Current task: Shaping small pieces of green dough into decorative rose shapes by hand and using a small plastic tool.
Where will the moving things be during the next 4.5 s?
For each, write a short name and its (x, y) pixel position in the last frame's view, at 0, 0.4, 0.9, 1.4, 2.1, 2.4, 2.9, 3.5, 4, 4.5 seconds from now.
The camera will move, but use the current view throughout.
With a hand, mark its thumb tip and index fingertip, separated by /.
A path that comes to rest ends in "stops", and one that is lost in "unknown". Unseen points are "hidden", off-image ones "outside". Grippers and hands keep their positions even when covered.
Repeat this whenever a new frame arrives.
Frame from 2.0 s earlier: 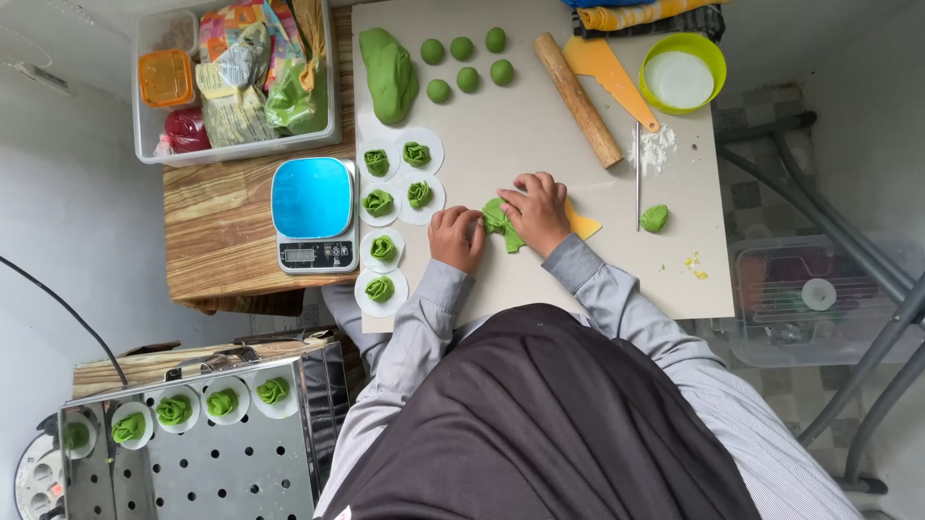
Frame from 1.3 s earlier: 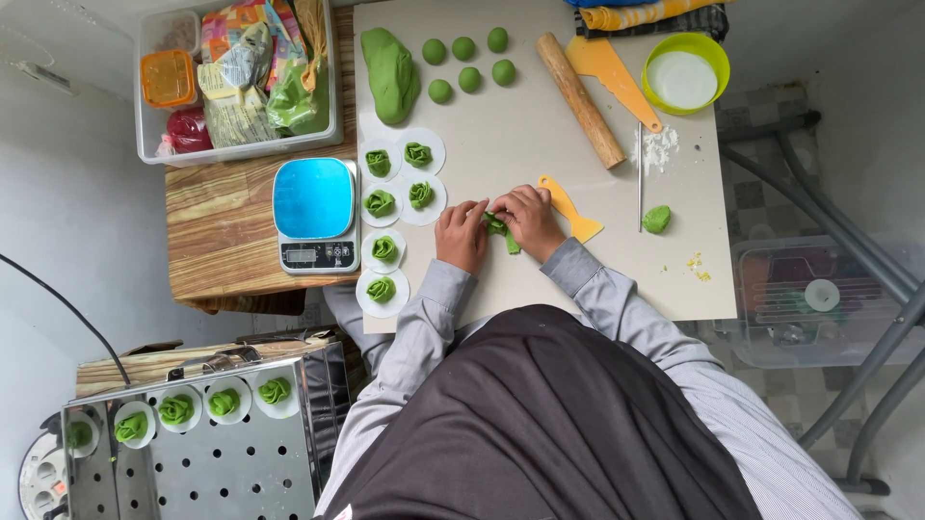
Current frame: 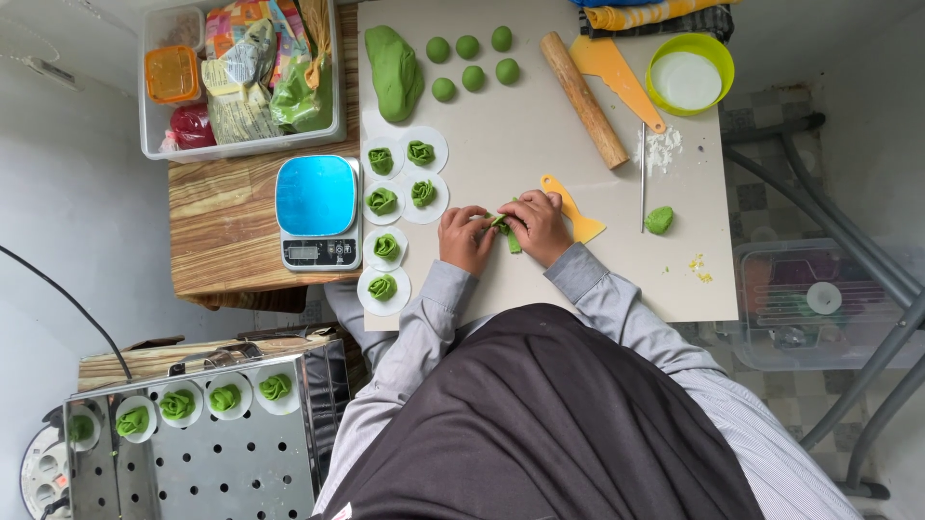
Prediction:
right hand: (503, 216)/(501, 212) (503, 217)/(503, 212) (505, 218)/(510, 217) (506, 219)/(513, 219) (510, 222)/(517, 221) (511, 221)/(517, 223) (510, 221)/(514, 218) stops

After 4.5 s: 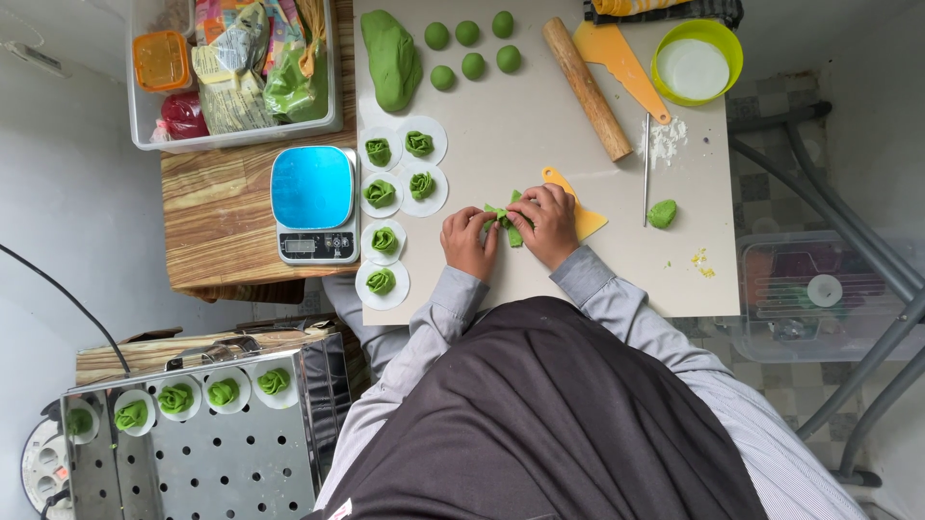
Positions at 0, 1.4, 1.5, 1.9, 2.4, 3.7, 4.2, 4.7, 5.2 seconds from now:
left hand: (495, 224)/(492, 219) (503, 218)/(496, 216) (501, 217)/(496, 218) (492, 217)/(493, 214) (495, 225)/(497, 220) (514, 239)/(505, 237) (510, 235)/(503, 233) (502, 236)/(500, 230) (502, 235)/(497, 231)
right hand: (507, 213)/(513, 211) (507, 210)/(511, 206) (506, 210)/(510, 207) (521, 200)/(519, 199) (513, 252)/(522, 242) (520, 238)/(526, 229) (515, 235)/(520, 224) stops

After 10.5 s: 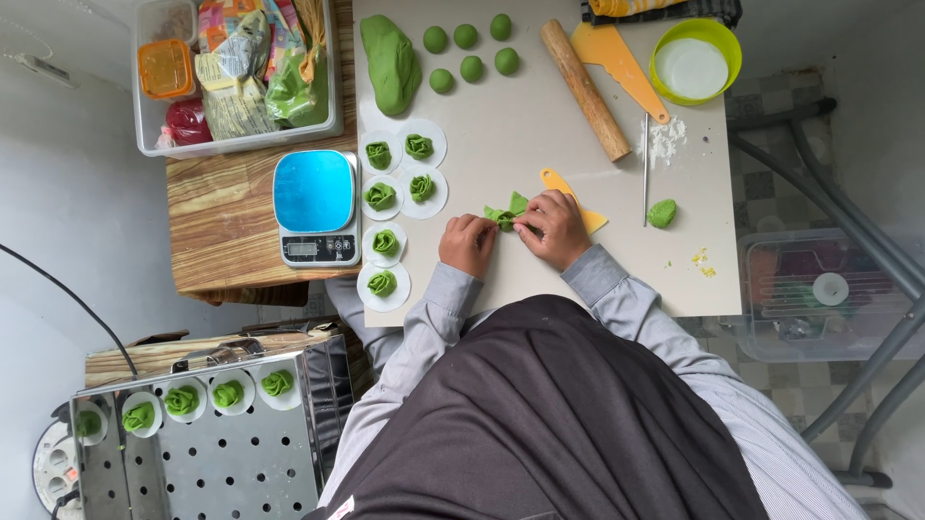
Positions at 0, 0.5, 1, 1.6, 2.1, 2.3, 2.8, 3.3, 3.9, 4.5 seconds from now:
left hand: (494, 229)/(490, 228) (493, 229)/(490, 227) (493, 228)/(489, 224) (485, 235)/(489, 225) (484, 233)/(488, 223) (485, 232)/(489, 223) (484, 230)/(488, 224) (484, 227)/(488, 220) (500, 207)/(503, 194) (504, 203)/(502, 202)
right hand: (517, 226)/(521, 225) (515, 227)/(522, 229) (531, 210)/(530, 207) (533, 208)/(530, 199) (528, 208)/(525, 197) (524, 208)/(524, 197) (518, 205)/(522, 192) (512, 203)/(518, 201) (509, 209)/(507, 194) (517, 215)/(522, 211)

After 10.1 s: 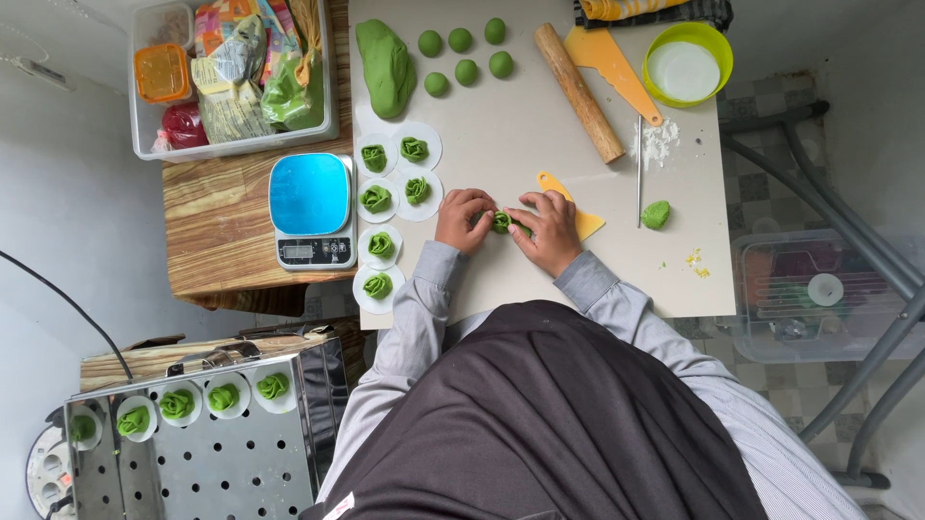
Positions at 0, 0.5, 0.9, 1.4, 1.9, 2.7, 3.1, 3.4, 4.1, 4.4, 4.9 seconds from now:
small orange plastic scraper: (572, 208) (572, 208) (572, 208) (572, 208) (572, 208) (572, 208) (572, 208) (579, 199) (560, 198) (504, 155) (463, 191)
left hand: (495, 213)/(493, 213) (496, 218)/(493, 216) (487, 210)/(492, 207) (482, 209)/(486, 204) (480, 221)/(479, 206) (483, 221)/(486, 214) (481, 216)/(482, 208) (484, 216)/(476, 210) (477, 225)/(471, 211) (462, 222)/(457, 205) (456, 222)/(444, 205)
right hand: (512, 226)/(509, 214) (512, 228)/(510, 215) (541, 207)/(528, 189) (529, 213)/(518, 204) (525, 213)/(518, 205) (525, 214)/(517, 207) (537, 213)/(531, 199) (557, 215)/(555, 193) (563, 205)/(566, 195) (501, 157)/(506, 147) (463, 197)/(471, 187)

